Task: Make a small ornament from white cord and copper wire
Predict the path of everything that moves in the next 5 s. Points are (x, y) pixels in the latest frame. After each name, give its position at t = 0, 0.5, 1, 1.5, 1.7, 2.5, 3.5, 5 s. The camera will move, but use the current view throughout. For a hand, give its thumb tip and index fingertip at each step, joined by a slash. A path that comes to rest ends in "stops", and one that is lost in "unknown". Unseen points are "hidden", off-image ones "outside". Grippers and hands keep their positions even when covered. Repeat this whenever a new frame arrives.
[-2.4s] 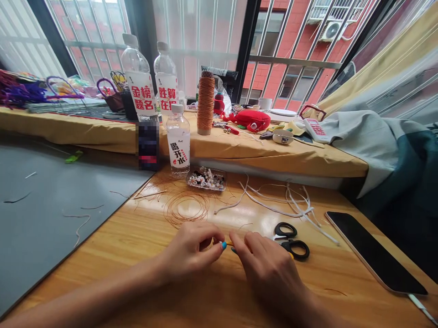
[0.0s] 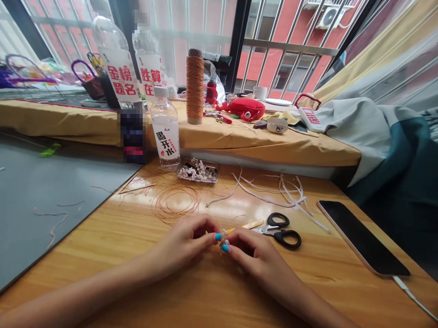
small white knotted cord ornament: (224, 241) (221, 232) (223, 236) (222, 237) (222, 238) (209, 234) hidden (219, 248)
yellow tweezers: (241, 229) (241, 229) (241, 229) (241, 229) (241, 229) (235, 236) (265, 231) (266, 253)
left hand: (221, 235)/(219, 240) (218, 229)/(214, 234) (220, 237)/(218, 243) (220, 239)/(222, 245) (219, 241)/(223, 244) (207, 217)/(203, 231) (203, 232)/(214, 234) (214, 244)/(219, 247)
right hand: (225, 246)/(222, 252) (229, 239)/(223, 233) (229, 238)/(225, 245) (227, 242)/(227, 253) (226, 243)/(227, 254) (234, 241)/(228, 241) (245, 221)/(235, 240) (233, 243)/(231, 240)

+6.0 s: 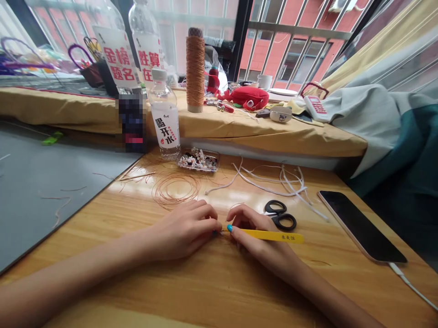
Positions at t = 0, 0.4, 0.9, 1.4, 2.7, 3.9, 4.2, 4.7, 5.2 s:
small white knotted cord ornament: (220, 231) (221, 231) (219, 230) (217, 215) (217, 219) (223, 218) (225, 220) (225, 234) (226, 239)
yellow tweezers: (264, 235) (262, 227) (259, 265) (270, 249) (258, 272) (259, 251) (286, 224) (282, 215) (274, 230)
left hand: (212, 230)/(221, 232) (213, 232)/(220, 236) (215, 232)/(220, 235) (215, 219)/(217, 224) (215, 220)/(217, 227) (213, 220)/(220, 211) (212, 220)/(225, 215) (217, 235)/(232, 231) (218, 240)/(227, 236)
right hand: (231, 228)/(229, 226) (231, 223)/(228, 220) (228, 235)/(217, 230) (237, 224)/(237, 219) (229, 235)/(224, 240) (237, 218)/(228, 206) (248, 202)/(234, 206) (245, 203)/(251, 213) (236, 218)/(249, 236)

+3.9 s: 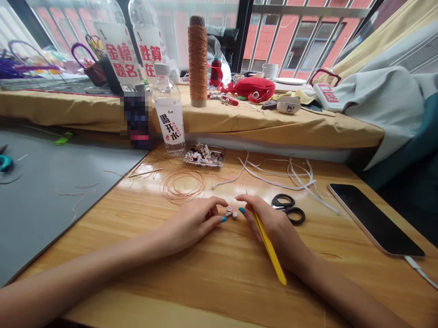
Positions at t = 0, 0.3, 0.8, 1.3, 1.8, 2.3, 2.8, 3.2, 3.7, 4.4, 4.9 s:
small white knotted cord ornament: (231, 212) (233, 214) (234, 228) (234, 233) (231, 237) (232, 238) (232, 238) hidden hidden (195, 154) hidden
yellow tweezers: (268, 244) (295, 218) (291, 209) (282, 223) (277, 222) (276, 228) (285, 226) (276, 233) (275, 238) (275, 250) (243, 267)
left hand: (221, 215)/(228, 206) (220, 215)/(233, 210) (225, 229)/(241, 225) (227, 234)/(235, 230) (226, 233)/(232, 235) (225, 234)/(233, 238) (225, 235)/(230, 238) (224, 234)/(230, 239) (223, 236)/(230, 241) (191, 165)/(199, 153) (210, 196)/(219, 190)
right hand: (245, 212)/(235, 201) (256, 196)/(241, 201) (253, 197)/(259, 207) (244, 212)/(258, 229) (242, 214)/(252, 230) (238, 219)/(244, 230) (243, 215)/(246, 224) (237, 222)/(240, 231) (238, 220)/(240, 230) (236, 220)/(233, 225) (237, 232)/(223, 227)

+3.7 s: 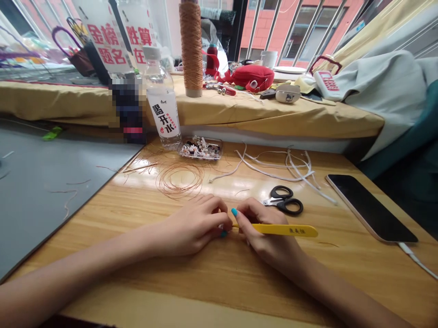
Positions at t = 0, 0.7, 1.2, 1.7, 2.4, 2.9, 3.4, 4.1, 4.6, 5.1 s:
yellow tweezers: (274, 230) (274, 243) (241, 259) (238, 246) stops
white cord with copper wire: (235, 170) (235, 170) (235, 167) (257, 177) (230, 205) (235, 187) (219, 215) (228, 238) (239, 217) (231, 217)
left hand: (221, 229)/(228, 234) (187, 159)/(195, 146) (208, 189)/(217, 184) (207, 212)/(232, 208) (213, 194)/(224, 184) (200, 175)/(206, 174) (208, 187)/(216, 184) (221, 206)/(226, 200) (217, 221)/(239, 218) (219, 239)/(229, 233)
right hand: (236, 213)/(238, 223) (234, 213)/(231, 218) (235, 225)/(221, 220) (250, 194)/(238, 184) (234, 218)/(223, 224) (265, 185)/(261, 188) (235, 213)/(214, 216) (226, 225)/(221, 234) (236, 202)/(234, 210) (232, 205)/(225, 216)

